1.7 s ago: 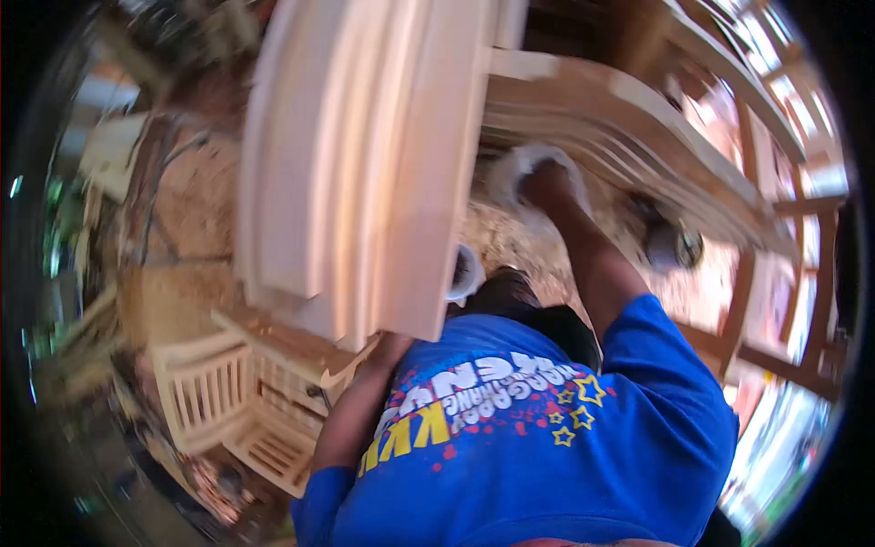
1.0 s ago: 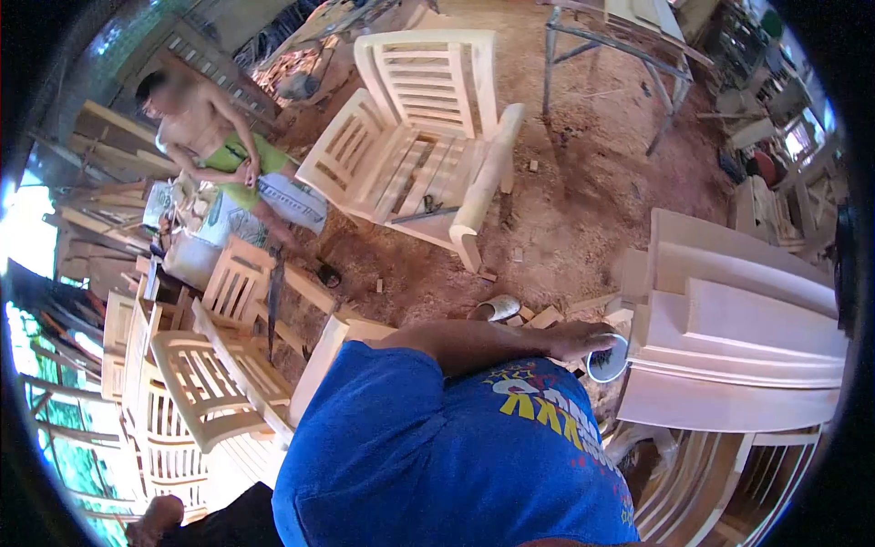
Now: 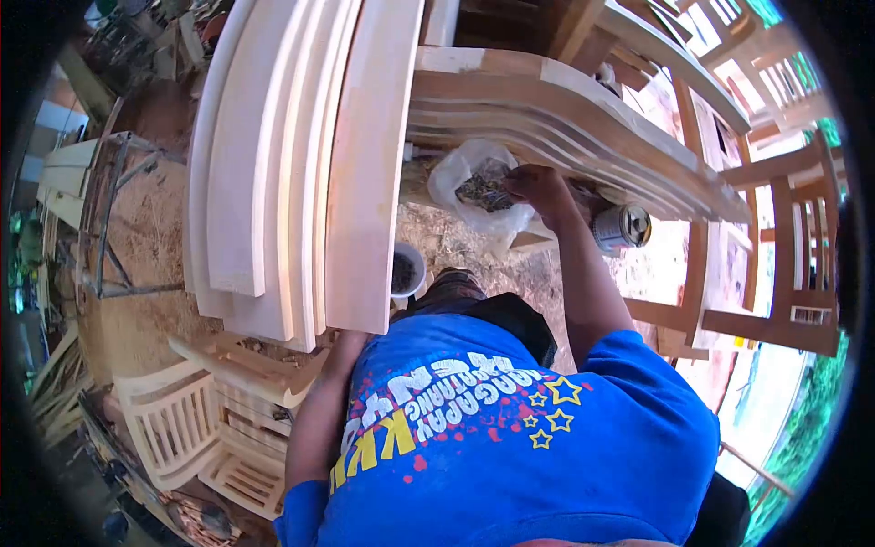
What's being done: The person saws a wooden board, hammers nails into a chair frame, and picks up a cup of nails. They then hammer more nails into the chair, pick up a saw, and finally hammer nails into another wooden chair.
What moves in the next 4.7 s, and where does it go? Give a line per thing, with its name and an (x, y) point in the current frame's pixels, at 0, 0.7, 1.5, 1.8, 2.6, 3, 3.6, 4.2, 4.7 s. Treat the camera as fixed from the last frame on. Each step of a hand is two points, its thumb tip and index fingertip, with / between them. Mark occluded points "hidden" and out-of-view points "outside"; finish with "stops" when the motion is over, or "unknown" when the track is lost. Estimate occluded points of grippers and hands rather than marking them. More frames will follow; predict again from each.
white plastic cup of nails: (403, 271) (411, 256) (413, 267) (405, 273) (397, 281) (414, 278) (333, 328) (392, 440) (340, 463)
left hand: (376, 274)/(373, 274) (391, 253)/(398, 250) (391, 252)/(403, 257) (381, 260)/(395, 267) (375, 269)/(391, 274) (391, 278)/(394, 270) (314, 335)/(328, 323) (393, 458)/(390, 440) (341, 479)/(341, 464)
right hand: (508, 183)/(506, 179) (434, 276)/(431, 268) (649, 228)/(646, 209) (643, 227)/(636, 220) (640, 221)/(641, 219) (649, 210)/(652, 205) (394, 310)/(399, 308) (387, 377)/(382, 373) (332, 440)/(332, 441)

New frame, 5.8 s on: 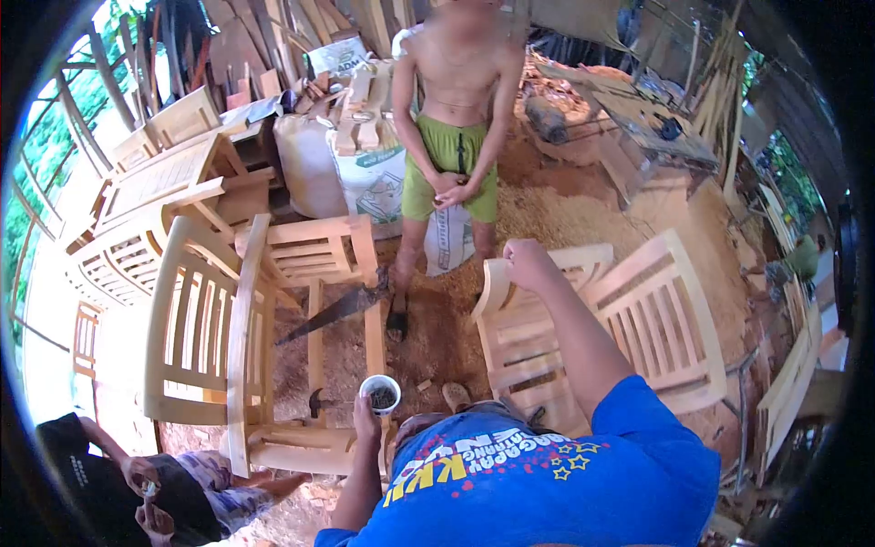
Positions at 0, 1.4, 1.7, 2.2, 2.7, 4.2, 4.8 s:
white plastic cup of nails: (380, 395) (399, 394) (401, 394) (398, 412) (403, 474) outside outside
left hand: (365, 393)/(373, 391) (385, 402)/(391, 398) (390, 404)/(394, 400) (383, 420)/(391, 417) (395, 485)/(392, 478) outside outside
right hand: (512, 260)/(511, 259) (475, 127)/(477, 122) (481, 170)/(477, 162) (468, 245)/(462, 239) (440, 373)/(430, 365) outside unknown

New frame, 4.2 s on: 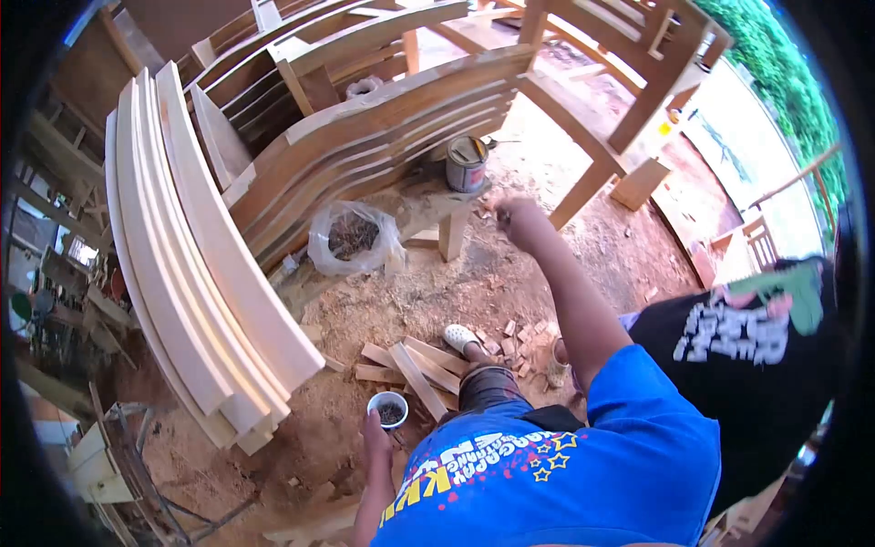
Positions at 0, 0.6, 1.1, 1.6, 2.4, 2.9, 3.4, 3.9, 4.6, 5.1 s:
white plastic cup of nails: (388, 410) (389, 368) (387, 438) outside outside outside outside outside outside outside
left hand: (370, 409)/(382, 405) (373, 374)/(381, 368) (377, 450)/(379, 437) outside outside unknown
right hand: (503, 226)/(501, 218) (463, 149)/(465, 147) (411, 214)/(397, 207) outside outside outside outside outside outside outside

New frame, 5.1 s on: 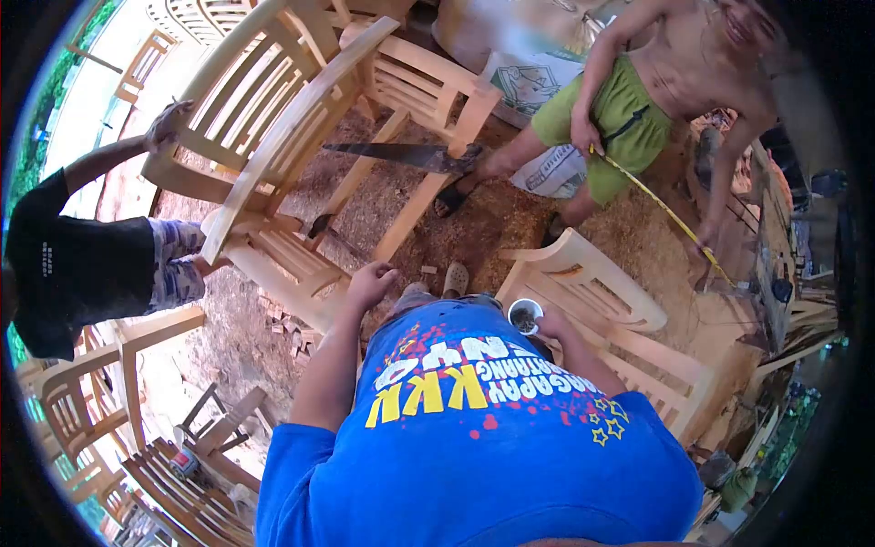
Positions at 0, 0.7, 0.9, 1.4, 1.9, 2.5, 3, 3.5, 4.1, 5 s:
white plastic cup of nails: (525, 316) (545, 296) (551, 309) (517, 306) (452, 404) (498, 370) (526, 347) (510, 308) (513, 299) (498, 298)
left hand: (395, 273)/(390, 271) (401, 277)/(395, 277) (401, 251)/(397, 252) (407, 196)/(402, 196) (485, 260)/(482, 254) (533, 283)/(529, 277) (519, 335)/(525, 339) (512, 302)/(516, 303) (514, 292)/(518, 293) (501, 291)/(503, 291)
right hand: (536, 320)/(537, 317) (554, 303)/(554, 301) (561, 315)/(562, 314) (525, 323)/(529, 323) (445, 409)/(445, 412) (485, 377)/(481, 377) (522, 369)/(515, 365) (519, 339)/(513, 362) (532, 344)/(527, 368) (537, 344)/(525, 357)

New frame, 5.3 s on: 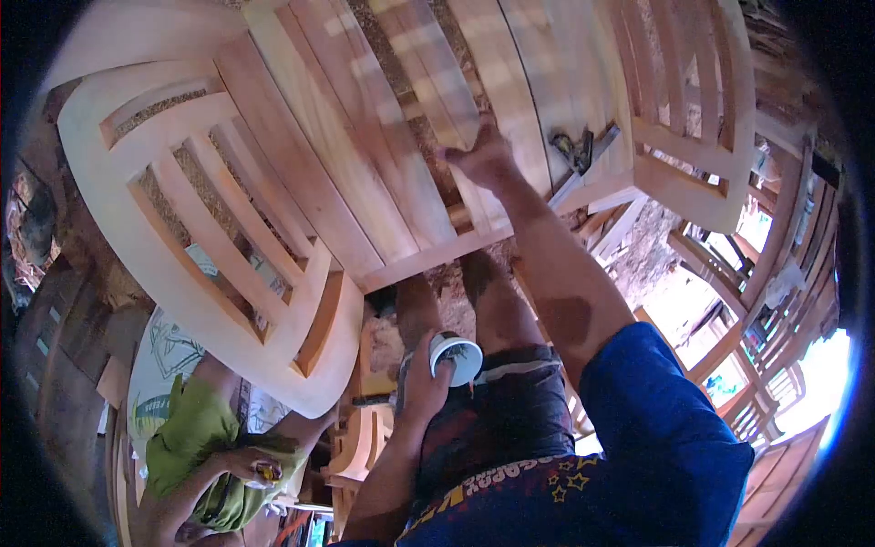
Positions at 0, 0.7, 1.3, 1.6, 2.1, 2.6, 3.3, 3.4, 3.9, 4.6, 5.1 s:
white plastic cup of nails: (455, 360) (455, 354) (470, 336) (528, 308) (616, 198) (634, 190) stops
metal combination square: (582, 163) (582, 163) (582, 163) (582, 163) (582, 163) (582, 163) (582, 163) (590, 171) (629, 216) (619, 230) (639, 222)
loose wooden seat slat: (443, 98) (440, 109) (395, 105) (395, 105) (395, 105) hidden hidden hidden hidden hidden hidden
left hand: (447, 363)/(432, 331) (447, 359)/(435, 329) (457, 330)/(447, 303) (532, 304)/(519, 269) (597, 65)/(588, 42) (596, 71)/(589, 51) (627, 137)/(630, 118) (630, 152)/(635, 134) (626, 187)/(634, 170) (620, 180)/(628, 163) (608, 104)/(617, 83)
right hand: (438, 151)/(473, 119) (425, 152)/(452, 123) (496, 280)/(498, 249) (528, 305)/(524, 279) (613, 211)/(612, 210) (632, 193)/(626, 194) (583, 227)/(583, 223) (599, 226)/(599, 221) (600, 270)/(602, 267) (578, 279)/(579, 271) (606, 272)/(604, 262)

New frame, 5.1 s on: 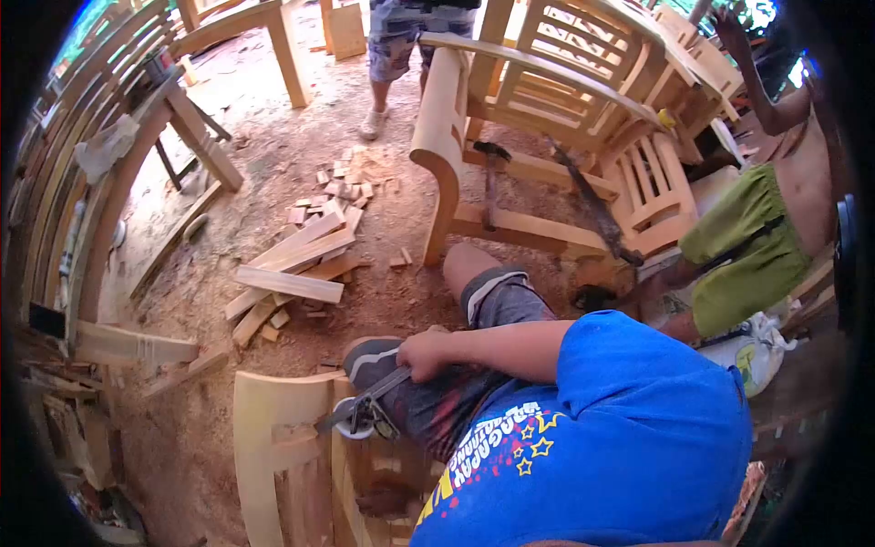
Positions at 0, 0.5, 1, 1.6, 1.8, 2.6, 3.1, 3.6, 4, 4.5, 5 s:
metal combination square: (366, 401) (405, 313) (555, 179) (538, 184) stops
left hand: (359, 468)/(345, 478) (367, 488)/(358, 495) (371, 459)/(367, 467) (382, 429)/(373, 439) (384, 432)/(375, 443) (408, 398)/(403, 387) (449, 340)/(435, 327) (426, 372)/(401, 368) (421, 369)/(401, 366) stops
right hand: (420, 378)/(412, 373) (482, 306)/(469, 297) (560, 205)/(561, 208) (545, 213)/(547, 214) (552, 213)/(556, 207) (490, 265)/(484, 262) (468, 330)/(459, 323) (485, 211)/(487, 202) (484, 204)/(480, 195) (470, 203)/(469, 195) (456, 203)/(457, 200)

